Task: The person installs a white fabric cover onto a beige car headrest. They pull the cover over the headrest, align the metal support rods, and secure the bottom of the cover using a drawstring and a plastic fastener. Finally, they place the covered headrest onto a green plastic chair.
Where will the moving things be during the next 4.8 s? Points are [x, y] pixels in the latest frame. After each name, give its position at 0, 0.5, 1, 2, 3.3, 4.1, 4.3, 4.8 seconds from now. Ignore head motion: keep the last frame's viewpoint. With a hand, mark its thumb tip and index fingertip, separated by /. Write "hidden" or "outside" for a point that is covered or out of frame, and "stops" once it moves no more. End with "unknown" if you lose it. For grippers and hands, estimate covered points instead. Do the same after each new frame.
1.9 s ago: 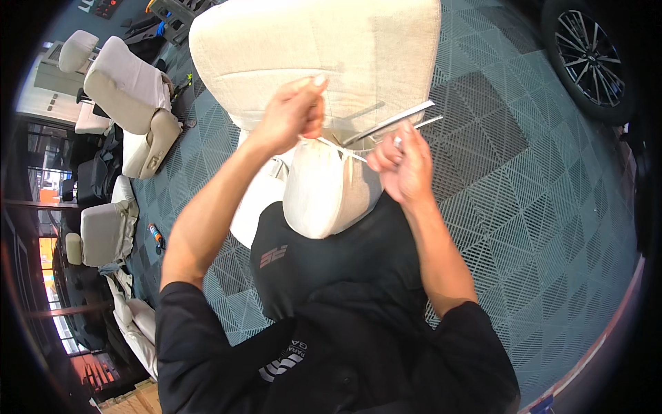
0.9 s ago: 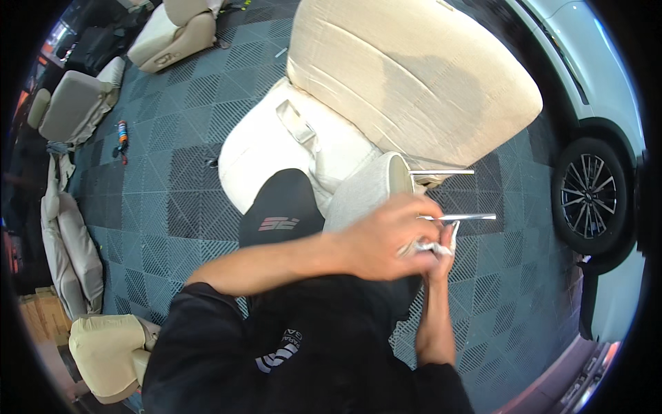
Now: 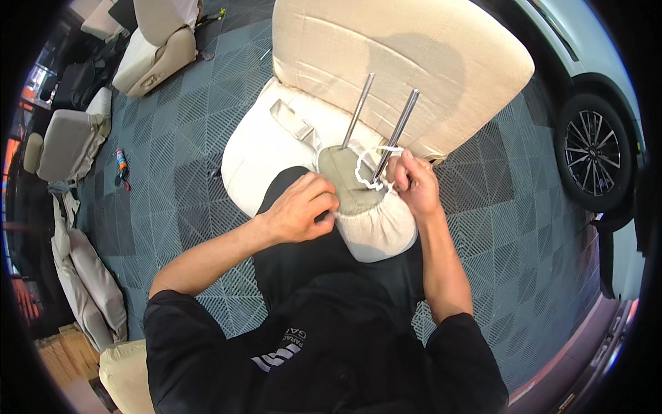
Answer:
car headrest in white fabric cover with two metal rods: [367, 204] [358, 204] [352, 209] [362, 203] [372, 200] [368, 207] [366, 207] [358, 211]
left hand: [330, 215]/[332, 209] [328, 222]/[327, 213] [340, 236]/[322, 229] [355, 204]/[338, 206] [375, 180]/[377, 162] [299, 191]/[305, 221] [344, 196]/[340, 194] [336, 227]/[327, 233]
right hand: [409, 146]/[404, 183] [385, 139]/[378, 170] [366, 159]/[374, 181] [429, 148]/[418, 188] [363, 152]/[358, 162] [405, 170]/[405, 178] [386, 204]/[392, 200] [379, 218]/[382, 215]

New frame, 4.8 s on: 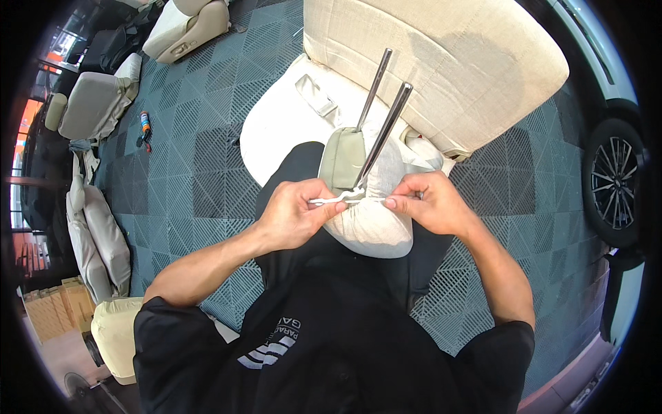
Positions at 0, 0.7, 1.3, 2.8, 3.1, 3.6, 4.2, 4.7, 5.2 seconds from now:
car headrest in white fabric cover with two metal rods: [367, 194] [377, 187] [345, 181] [290, 195] [289, 195] [285, 202] [302, 197] [311, 198] [312, 197]
left hand: [341, 206]/[332, 211] [355, 181]/[356, 173] [332, 141]/[338, 144] [274, 93]/[284, 111] [282, 92]/[290, 111] [288, 98]/[292, 118] [261, 99]/[270, 114] [237, 88]/[242, 109] [283, 124]/[272, 121]
right hand: [387, 204]/[392, 202] [418, 172]/[416, 169] [377, 167]/[391, 153] [332, 142]/[363, 163] [344, 159]/[369, 181] [348, 186]/[374, 206] [361, 155]/[381, 138] [374, 134]/[373, 133] [356, 111]/[350, 128]

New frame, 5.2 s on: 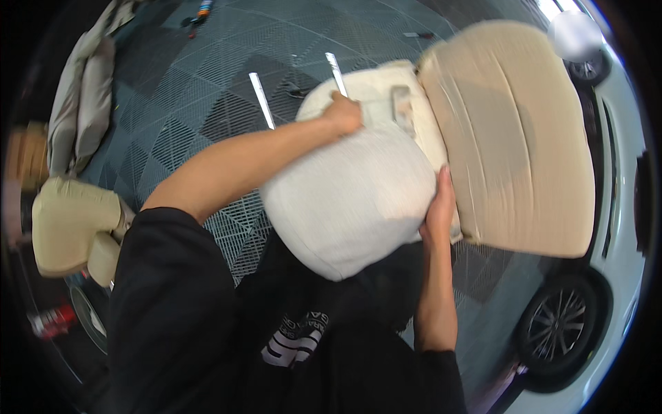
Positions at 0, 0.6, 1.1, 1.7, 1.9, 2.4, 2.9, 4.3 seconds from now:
car headrest in white fabric cover with two metal rods: [350, 199] [295, 141] [335, 200] [326, 221] [331, 198] [334, 217] [335, 235] [281, 238]
left hand: [362, 114]/[350, 101] [310, 38]/[325, 48] [403, 81]/[412, 108] [390, 142]/[397, 147] [389, 125]/[397, 134] [384, 135]/[394, 146] [382, 150]/[392, 159] [355, 146]/[370, 156]
right hand: [448, 167]/[428, 171] [409, 110]/[384, 94] [450, 146]/[421, 159] [451, 135]/[420, 165] [448, 119]/[425, 152] [427, 107]/[429, 154] [403, 116]/[414, 160] [397, 179]/[379, 184]

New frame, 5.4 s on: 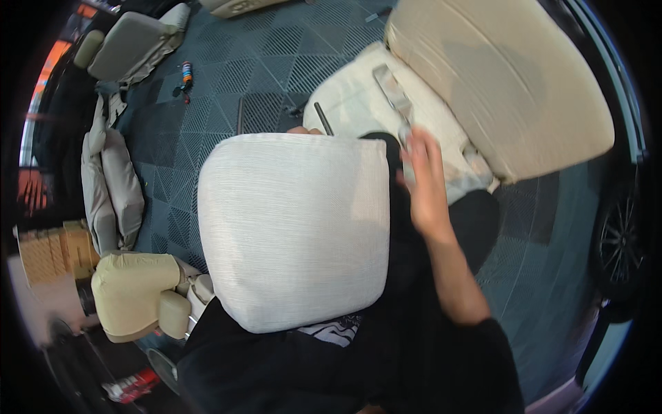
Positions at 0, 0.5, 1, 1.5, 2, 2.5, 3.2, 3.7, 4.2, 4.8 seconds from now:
car headrest in white fabric cover with two metal rods: [296, 226] [390, 164] [419, 188] [418, 147] [470, 160] [459, 161] [469, 161] [478, 164] stops
left hand: [310, 137]/[330, 144] [410, 94]/[403, 99] [395, 153]/[380, 84] [360, 80]/[367, 82] [443, 102]/[438, 101] [438, 151]/[412, 116] [442, 171]/[430, 161] [449, 130]/[450, 150] [429, 105]/[422, 116] [461, 167]/[452, 158]
right hand: [412, 146]/[413, 135] [444, 122]/[405, 119] [470, 139]/[438, 134] [481, 175]/[497, 138] [515, 153]/[523, 145] [509, 145]/[520, 144] [467, 167]/[468, 171] [485, 170]/[486, 180] [527, 159]/[524, 177] [527, 160]/[522, 179]

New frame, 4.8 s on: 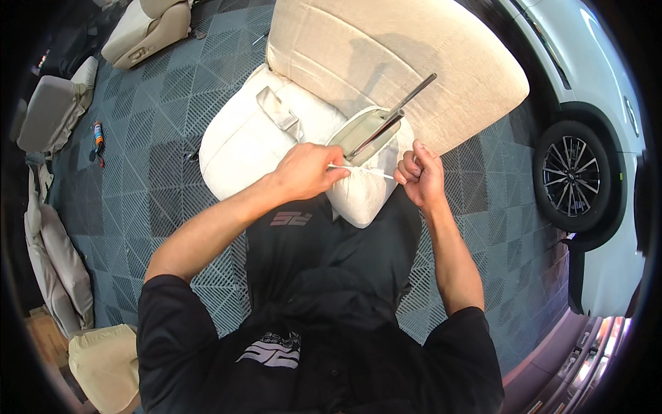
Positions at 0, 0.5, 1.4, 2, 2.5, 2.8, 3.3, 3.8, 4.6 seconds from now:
car headrest in white fabric cover with two metal rods: [368, 166] [365, 163] [368, 164] [366, 168] [381, 168] [384, 162] [370, 157] stops
left hand: [345, 172]/[335, 166] [323, 178]/[315, 173] [339, 177]/[328, 172] [324, 167]/[330, 178] [361, 178]/[364, 175] [357, 172]/[357, 164] [341, 157]/[341, 156] [338, 157]/[335, 150] [341, 164]/[340, 158]
right hand: [419, 139]/[419, 160] [365, 173]/[376, 177] [362, 177]/[365, 170] [351, 188]/[358, 189] [372, 173]/[364, 179] [361, 166]/[357, 156] [360, 167]/[357, 157] [346, 160]/[349, 155] [352, 161]/[354, 156]

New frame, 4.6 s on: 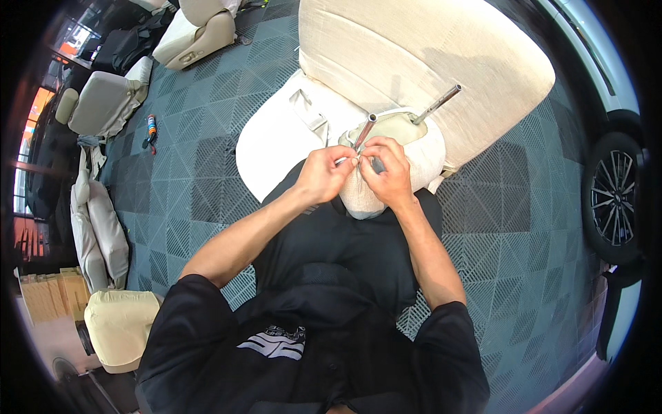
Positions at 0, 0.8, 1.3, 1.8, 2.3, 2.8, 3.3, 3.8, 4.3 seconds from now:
car headrest in white fabric cover with two metal rods: [391, 157] [386, 160] [381, 160] [381, 158] [380, 156] [376, 156] [386, 158] stops
left hand: [356, 163]/[356, 158] [353, 166]/[352, 167] [355, 168]/[353, 168] [356, 169]/[355, 168] [350, 178]/[344, 176] [337, 169]/[337, 165] [365, 165]/[353, 163] [361, 161]/[354, 165] [353, 161]/[348, 163]
right hand: [367, 161]/[368, 155] [380, 173]/[380, 164] [370, 181]/[381, 179] [375, 187]/[386, 189] [371, 172]/[385, 181] [387, 168]/[394, 169] [383, 176]/[386, 172] [386, 164]/[386, 160] [386, 159]/[387, 153]

